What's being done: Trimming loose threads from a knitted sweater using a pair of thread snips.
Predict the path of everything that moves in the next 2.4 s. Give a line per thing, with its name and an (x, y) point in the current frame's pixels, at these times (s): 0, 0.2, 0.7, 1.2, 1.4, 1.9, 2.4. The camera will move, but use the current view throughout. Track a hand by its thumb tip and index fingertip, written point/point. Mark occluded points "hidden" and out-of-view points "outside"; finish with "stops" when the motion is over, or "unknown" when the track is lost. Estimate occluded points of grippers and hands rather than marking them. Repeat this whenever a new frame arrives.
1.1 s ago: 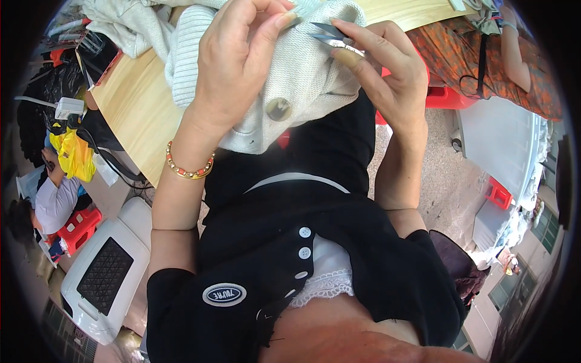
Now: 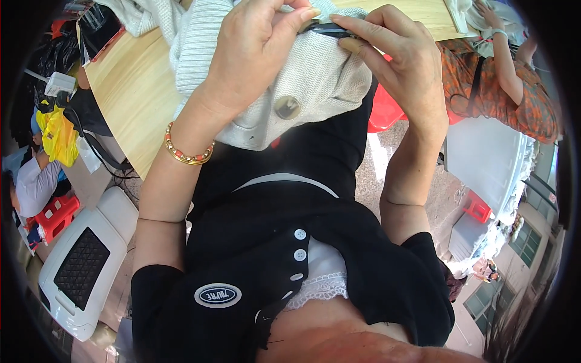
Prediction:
cream knitted sweater with buttons: (277, 73) (275, 74) (274, 75) (273, 75) (276, 74) (278, 66) (291, 54)
metal thread snips: (338, 32) (338, 31) (336, 30) (329, 29) (335, 32) (363, 77) (352, 81)
left hand: (304, 11)/(302, 13) (302, 11)/(301, 13) (302, 11)/(301, 14) (302, 13)/(300, 15) (304, 19)/(305, 16) (312, 77)/(313, 59) (358, 20)/(372, 13)
right hand: (347, 45)/(340, 17) (348, 45)/(334, 17) (346, 44)/(337, 15) (339, 43)/(332, 18) (347, 47)/(336, 22) (361, 89)/(361, 66) (351, 94)/(351, 70)

